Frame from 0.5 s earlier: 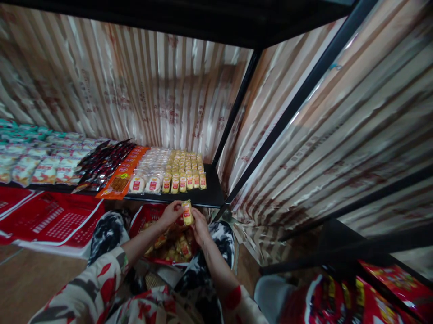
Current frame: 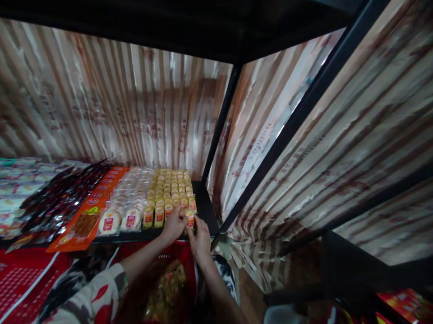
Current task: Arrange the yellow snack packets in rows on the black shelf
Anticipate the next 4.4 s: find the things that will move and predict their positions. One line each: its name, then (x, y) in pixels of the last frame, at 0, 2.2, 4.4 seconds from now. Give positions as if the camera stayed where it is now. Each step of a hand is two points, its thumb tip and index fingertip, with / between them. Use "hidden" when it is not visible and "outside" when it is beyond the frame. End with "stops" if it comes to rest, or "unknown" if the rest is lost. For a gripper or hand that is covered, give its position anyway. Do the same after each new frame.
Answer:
yellow snack packet with red label: (189, 219) (196, 180) (190, 178)
left hand: (185, 217)/(186, 208) (195, 182)/(200, 185) (149, 261)/(153, 253)
right hand: (190, 226)/(192, 215) (199, 183)/(196, 179) unknown

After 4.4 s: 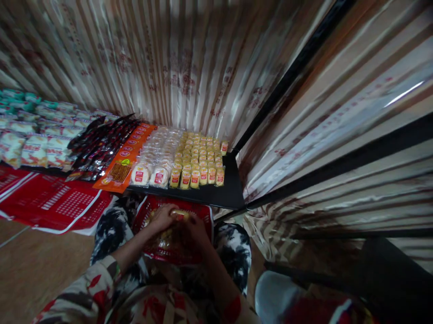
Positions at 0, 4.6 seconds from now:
yellow snack packet with red label: (180, 214) (231, 151)
left hand: (175, 215)/(178, 210) (230, 200)/(239, 193)

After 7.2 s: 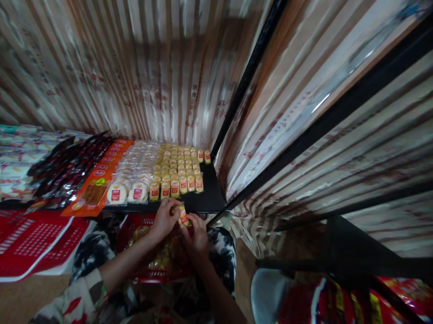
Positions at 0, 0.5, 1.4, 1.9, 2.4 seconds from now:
yellow snack packet with red label: (183, 215) (205, 186) (204, 161) stops
left hand: (178, 210)/(181, 207) (203, 179)/(208, 178) (199, 158)/(202, 160) (202, 161)/(204, 164) (201, 161)/(203, 164)
right hand: (185, 225)/(186, 217) (204, 192)/(208, 186) (204, 163)/(204, 162) (207, 163)/(205, 161) (209, 165)/(206, 160)

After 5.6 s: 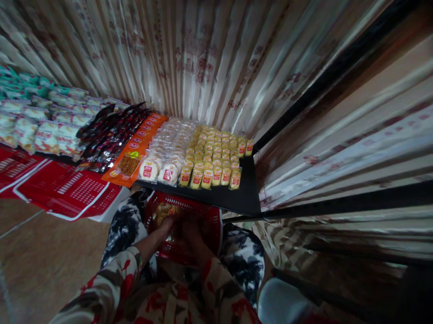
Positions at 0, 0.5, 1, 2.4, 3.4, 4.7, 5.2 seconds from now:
yellow snack packet with red label: hidden hidden (188, 214) (253, 154) stops

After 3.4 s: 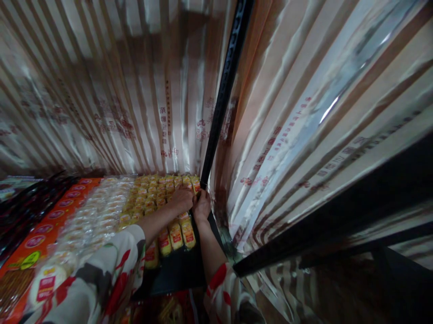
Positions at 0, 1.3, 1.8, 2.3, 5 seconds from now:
right hand: (197, 197)/(198, 191) outside unknown

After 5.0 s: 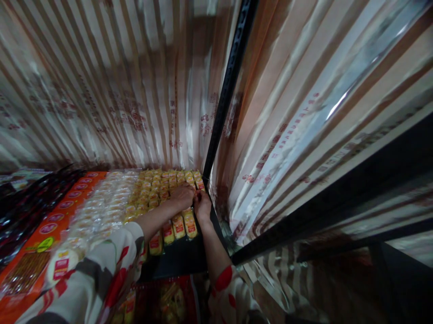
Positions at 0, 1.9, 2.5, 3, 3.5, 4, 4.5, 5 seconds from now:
yellow snack packet with red label: hidden hidden outside (143, 321) (181, 263) (199, 201) (203, 190) (204, 188)

